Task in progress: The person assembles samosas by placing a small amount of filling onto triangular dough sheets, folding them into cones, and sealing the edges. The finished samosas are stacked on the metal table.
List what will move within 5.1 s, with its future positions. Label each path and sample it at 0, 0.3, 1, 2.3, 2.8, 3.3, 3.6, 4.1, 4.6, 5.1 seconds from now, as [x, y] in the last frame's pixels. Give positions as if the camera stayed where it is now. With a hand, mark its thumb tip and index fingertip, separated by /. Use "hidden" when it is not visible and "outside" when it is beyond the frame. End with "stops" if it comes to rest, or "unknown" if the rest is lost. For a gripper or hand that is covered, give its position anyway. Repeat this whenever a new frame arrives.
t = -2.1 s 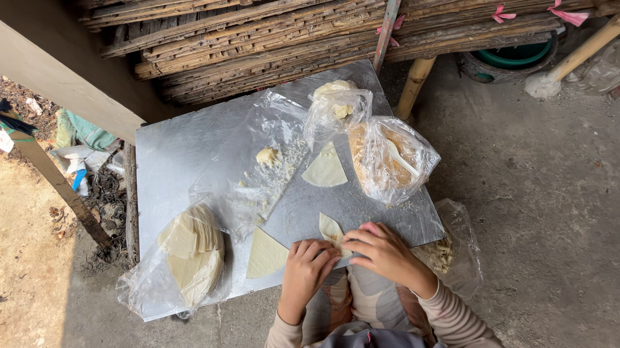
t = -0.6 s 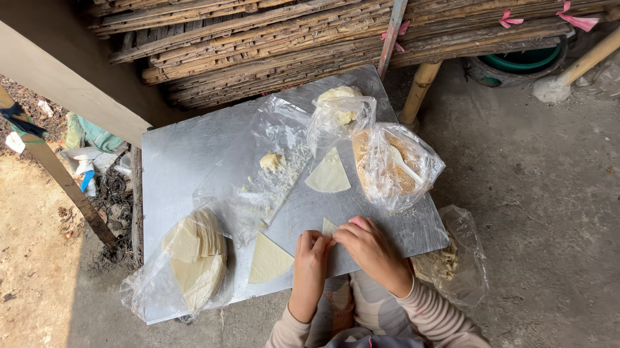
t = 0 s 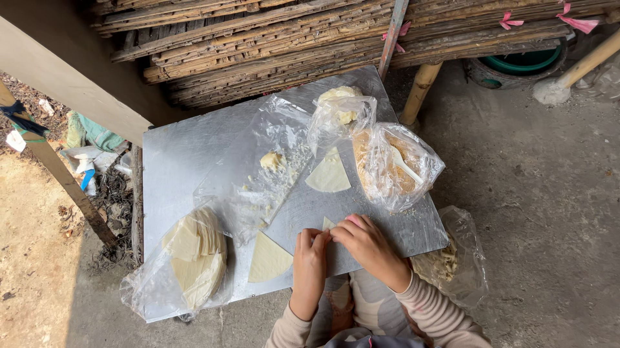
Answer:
triangular dough sheet: [327, 226] [327, 225] [326, 221] [324, 219] [341, 219] [341, 232] [368, 247] [464, 247] hidden hidden
left hand: [326, 242]/[327, 230] [325, 241]/[326, 229] [322, 238]/[325, 221] [324, 230]/[324, 215] [333, 229]/[332, 217] [336, 240]/[339, 230] [361, 255]/[358, 237] [330, 195]/[335, 178] [329, 187]/[326, 187] [327, 183]/[326, 180]
right hand: [340, 239]/[335, 233] [339, 234]/[332, 227] [338, 231]/[332, 223] [333, 222]/[331, 206] [363, 238]/[345, 218] [372, 245]/[353, 234] [369, 250]/[369, 236] [463, 252]/[470, 236] [452, 198]/[455, 185] [423, 175]/[425, 167]

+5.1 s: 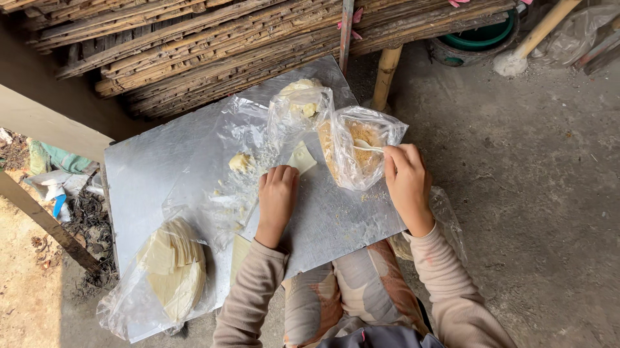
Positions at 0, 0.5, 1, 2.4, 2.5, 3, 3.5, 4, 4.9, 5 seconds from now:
triangular dough sheet: [300, 160] [330, 202] [334, 216] [327, 224] [327, 223] [328, 223] [329, 220] [325, 215] stops
white plastic spoon: [371, 148] [364, 151] [391, 153] [346, 233] [349, 232] [376, 152] stops
left hand: [296, 175]/[294, 172] [327, 221]/[331, 214] [322, 238]/[321, 232] [315, 246]/[314, 241] [316, 245]/[314, 240] [326, 248]/[329, 234] [329, 248]/[330, 235] [330, 247]/[330, 234] [323, 225]/[322, 221] [323, 224]/[320, 217]
right hand: [386, 156]/[386, 148] [375, 155]/[372, 149] [409, 162]/[407, 155] [371, 256]/[370, 250] [372, 252]/[372, 247] [391, 174]/[390, 164] [351, 240]/[353, 231] [344, 236]/[339, 226] [338, 223]/[338, 217] [336, 219]/[337, 215]

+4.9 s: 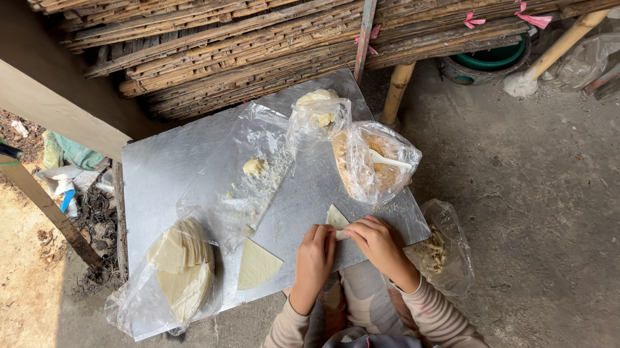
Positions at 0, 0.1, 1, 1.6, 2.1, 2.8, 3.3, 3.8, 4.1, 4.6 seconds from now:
triangular dough sheet: [337, 222] [336, 222] [335, 218] [335, 213] [336, 211] [334, 209] [333, 209] [331, 208] [330, 208] [338, 209]
left hand: [333, 234]/[332, 230] [333, 233]/[331, 227] [331, 239]/[335, 229] [331, 232]/[333, 225] [328, 229]/[332, 219] [333, 225]/[332, 215] [330, 220]/[329, 209] [330, 219]/[329, 209] [329, 220]/[328, 205] [334, 217]/[330, 207]
right hand: [347, 233]/[347, 227] [346, 230]/[347, 226] [344, 228]/[344, 225] [346, 226]/[341, 219] [343, 225]/[340, 216] [340, 219]/[337, 211] [341, 217]/[336, 208] [339, 216]/[335, 201] [343, 214]/[336, 202] [350, 221]/[349, 198]

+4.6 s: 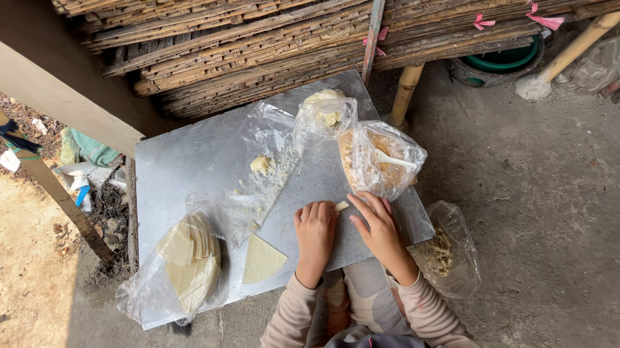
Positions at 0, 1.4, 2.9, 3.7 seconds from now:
triangular dough sheet: [341, 206] [353, 250] hidden hidden
triangular dough sheet: [261, 260] [261, 260] [321, 239] [311, 242]
left hand: [336, 213]/[332, 204] [346, 252]/[341, 250] [321, 254]/[318, 249] [311, 261]/[308, 255]
right hand: [352, 218]/[352, 195] [358, 253]/[351, 241] [389, 225]/[385, 218] [331, 253]/[332, 248]

